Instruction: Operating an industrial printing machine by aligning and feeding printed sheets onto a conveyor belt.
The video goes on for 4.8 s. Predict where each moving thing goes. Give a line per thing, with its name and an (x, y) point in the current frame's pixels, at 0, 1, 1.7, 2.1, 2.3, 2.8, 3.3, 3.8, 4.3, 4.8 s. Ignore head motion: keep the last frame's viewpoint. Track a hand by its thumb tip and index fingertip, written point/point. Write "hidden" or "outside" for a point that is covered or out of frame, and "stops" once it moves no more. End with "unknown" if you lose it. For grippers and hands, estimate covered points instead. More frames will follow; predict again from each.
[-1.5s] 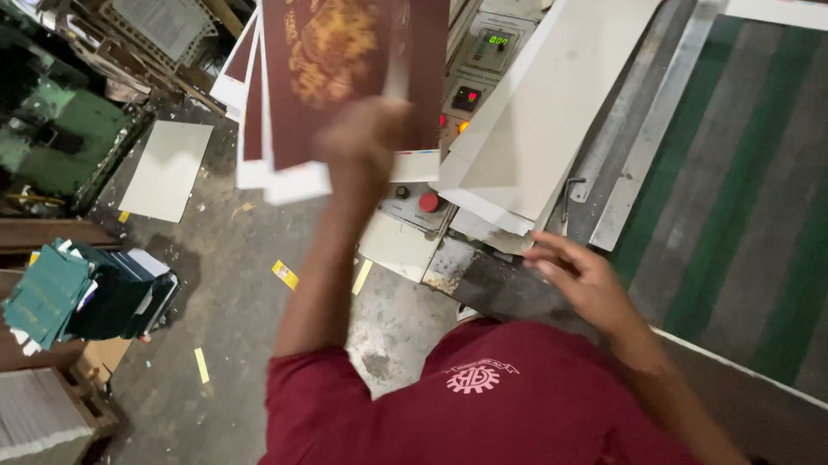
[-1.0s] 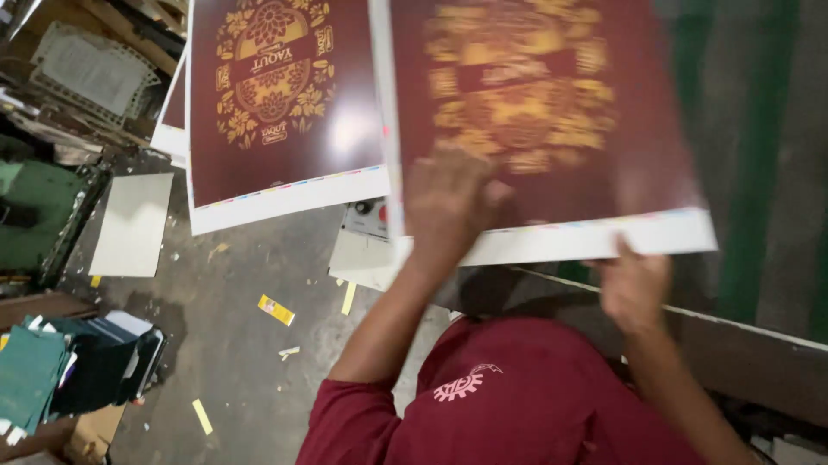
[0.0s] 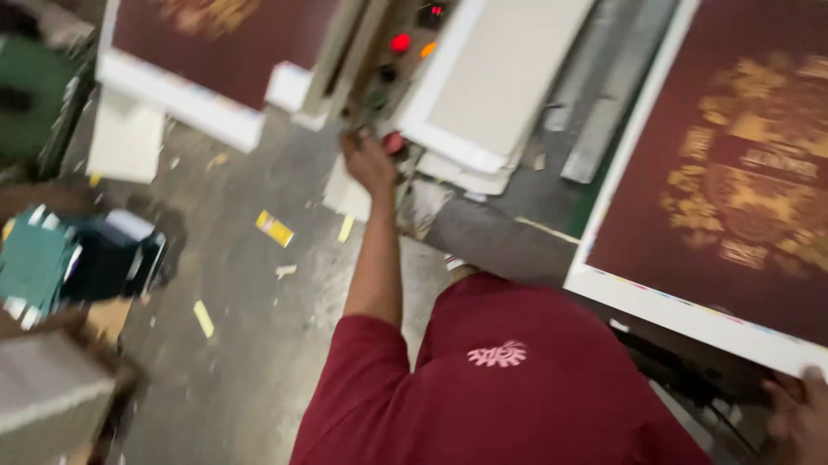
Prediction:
maroon and gold printed sheet: (774, 163) outside outside outside outside outside outside outside hidden hidden
maroon and gold printed sheet: (207, 19) (207, 19) (207, 19) (207, 19) (207, 19) outside outside (463, 36) (688, 35) (803, 123)
left hand: (366, 130)/(351, 126) (359, 137)/(334, 135) (359, 141)/(331, 135) (273, 141)/(222, 115) (272, 155)/(205, 123) (248, 151)/(170, 113) (282, 152)/(287, 129) (647, 201)/(643, 183) (447, 91)/(446, 88) (375, 124)/(363, 128)
right hand: (823, 364)/(825, 356) (781, 329)/(787, 316) (785, 282)/(784, 278) (821, 215)/(817, 213) outside outside (706, 185)/(698, 170) (586, 218)/(596, 193) (753, 253)/(776, 242) (812, 342)/outside

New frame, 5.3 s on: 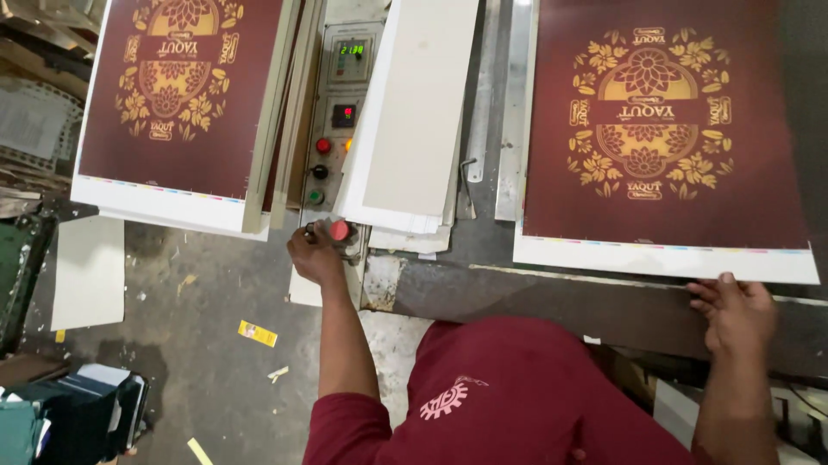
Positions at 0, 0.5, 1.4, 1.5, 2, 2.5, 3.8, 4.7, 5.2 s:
maroon and gold printed sheet: (647, 112) (653, 39) outside outside outside hidden hidden hidden hidden
maroon and gold printed sheet: (179, 49) (179, 49) (176, 63) (174, 68) (419, 80) (659, 103) outside hidden hidden
maroon and gold printed sheet: hidden hidden hidden (180, 47) (180, 47) (180, 47) (368, 124) (648, 122) (667, 138)
left hand: (319, 223)/(310, 231) (289, 220)/(283, 221) (215, 185)/(212, 200) (247, 175)/(250, 184) (573, 209)/(560, 190) (262, 190)/(208, 184) (534, 217)/(520, 207) (320, 221)/(308, 226) (328, 222)/(314, 226)
right hand: (724, 273)/(721, 273) (717, 189)/(709, 192) (615, 212)/(605, 205) (585, 215)/(574, 206) (542, 220)/(539, 210) (735, 263)/(744, 254) (517, 265)/(508, 229) (752, 295)/(755, 279) (750, 312)/(757, 298)

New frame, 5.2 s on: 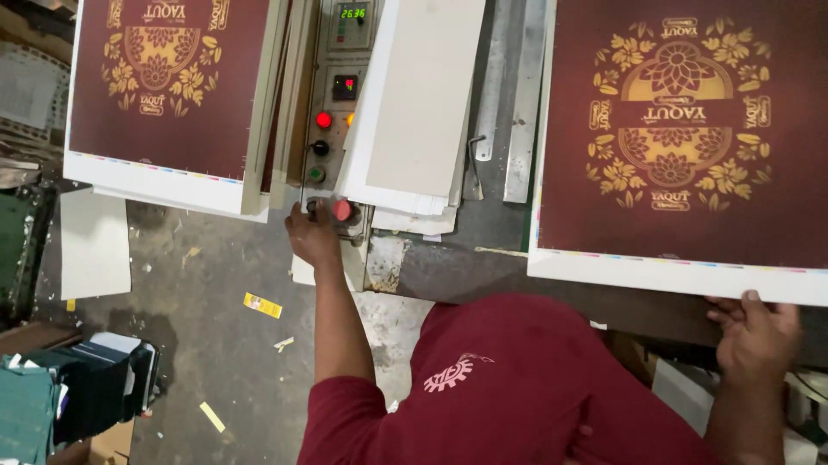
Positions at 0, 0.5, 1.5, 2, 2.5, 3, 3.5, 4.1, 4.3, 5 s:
maroon and gold printed sheet: (675, 114) (676, 46) outside outside hidden hidden hidden hidden hidden hidden
maroon and gold printed sheet: (164, 13) (164, 13) (164, 13) (486, 88) (686, 106) (680, 48) outside outside outside hidden
maroon and gold printed sheet: hidden hidden hidden (144, 15) (144, 15) (160, 22) (264, 99) (484, 110) (611, 96) (711, 105)
left hand: (319, 202)/(306, 205) (238, 170)/(173, 167) (444, 176)/(441, 182) (440, 172)/(439, 170) (237, 194)/(185, 188) (184, 181)/(178, 200) (397, 211)/(399, 210) (437, 175)/(429, 175) (286, 158)/(276, 150) (187, 169)/(183, 192)
right hand: (748, 292)/(756, 279) (736, 206)/(736, 196) (528, 228)/(521, 203) (600, 228)/(600, 219) (744, 275)/(758, 262) (718, 197)/(724, 188) (596, 221)/(593, 206) (599, 236)/(600, 229) (674, 252)/(683, 241) (727, 259)/(747, 244)

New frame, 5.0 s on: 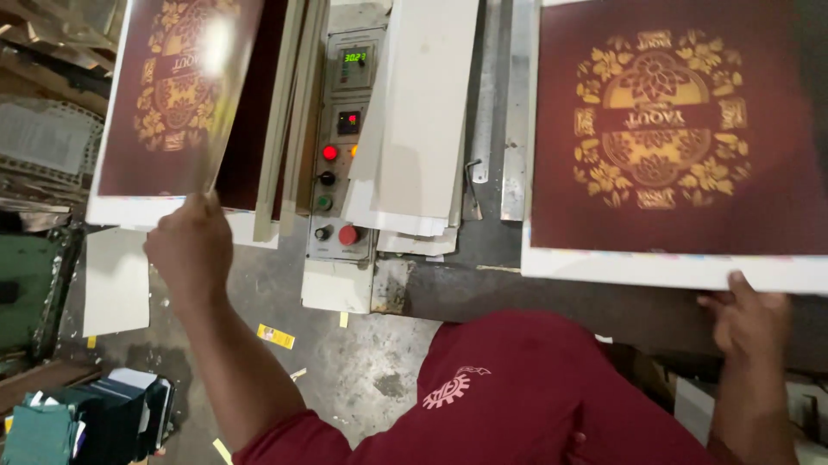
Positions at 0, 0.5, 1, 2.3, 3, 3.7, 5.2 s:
maroon and gold printed sheet: (657, 118) (611, 45) (611, 45) hidden hidden hidden hidden
maroon and gold printed sheet: (181, 71) (267, 128) (404, 149) (658, 126) (646, 46) (646, 46) hidden
maroon and gold printed sheet: hidden (127, 107) (127, 107) (235, 75) (360, 149) (545, 126) (615, 55)
maroon and gold printed sheet: hidden hidden hidden (160, 103) (160, 103) (160, 103) (220, 95)
left hand: (210, 195)/(206, 216) (403, 204)/(392, 218) (584, 235)/(551, 232) (300, 179)/(297, 204) (525, 207)/(509, 220) (291, 177)/(281, 178) (300, 198)/(298, 202)
right hand: (735, 273)/(754, 258) (703, 231)/(709, 223) (555, 258)/(552, 242) (730, 291)/(737, 284) (575, 256)/(571, 232) (675, 260)/(683, 245) (701, 242)/(713, 230)

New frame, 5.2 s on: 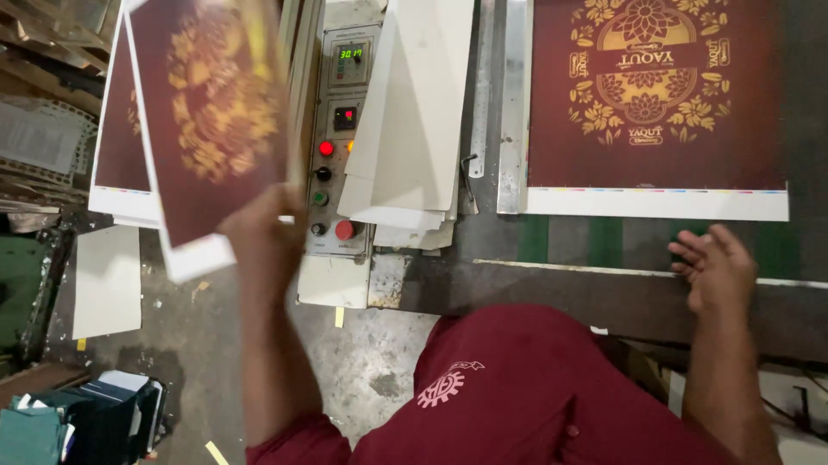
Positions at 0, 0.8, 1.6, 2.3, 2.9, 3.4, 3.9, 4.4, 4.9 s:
maroon and gold printed sheet: (217, 84) (430, 140) (664, 142) (653, 74) (601, 13) (601, 13) (601, 13) hidden hidden
maroon and gold printed sheet: (123, 116) (123, 116) (123, 116) (252, 92) (393, 146) (529, 139) (641, 143) (638, 102) outside
left hand: (299, 193)/(297, 198) (484, 196)/(471, 189) (240, 212)/(226, 214) (361, 169)/(350, 192) (586, 230)/(565, 231) (330, 204)/(320, 201) (324, 221)/(318, 221) (306, 206)/(297, 200) (252, 202)/(221, 203)
right hand: (702, 237)/(714, 225) (584, 249)/(586, 238) (770, 311)/(768, 306) (727, 220)/(731, 218) (557, 253)/(553, 232) (702, 254)/(719, 229) (799, 316)/(797, 304) (731, 274)/(750, 261) (721, 216)/(738, 208)

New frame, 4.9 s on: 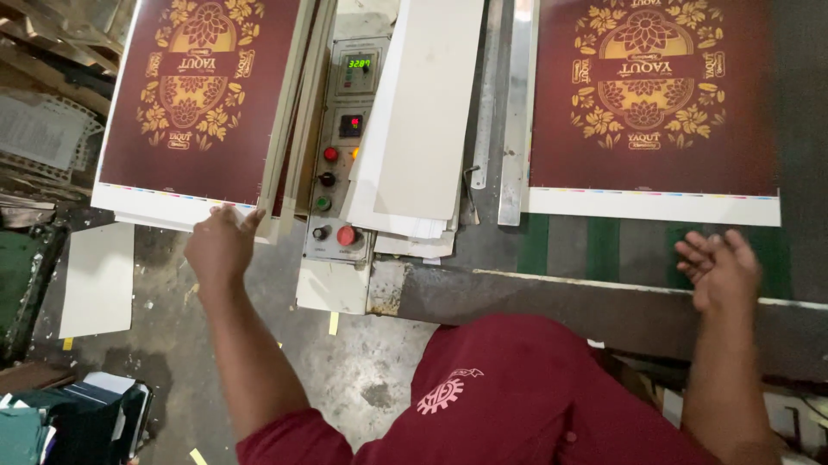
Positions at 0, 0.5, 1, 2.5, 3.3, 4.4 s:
maroon and gold printed sheet: (197, 66) (261, 84) (455, 129) (649, 38) (649, 38) hidden
maroon and gold printed sheet: hidden (142, 102) (142, 102) (294, 114) (567, 123) (647, 73)
maroon and gold printed sheet: hidden hidden hidden (149, 109) (149, 109) (218, 78)
left hand: (256, 210)/(224, 209) (358, 202)/(356, 204) (546, 225)/(536, 197) (407, 219)/(403, 220) (321, 183)/(311, 176) (262, 195)/(259, 218)
right hand: (716, 239)/(733, 233) (572, 254)/(569, 238) (576, 252)/(577, 242) (594, 253)/(593, 238) (662, 261)/(672, 250) (707, 222)/(716, 214)

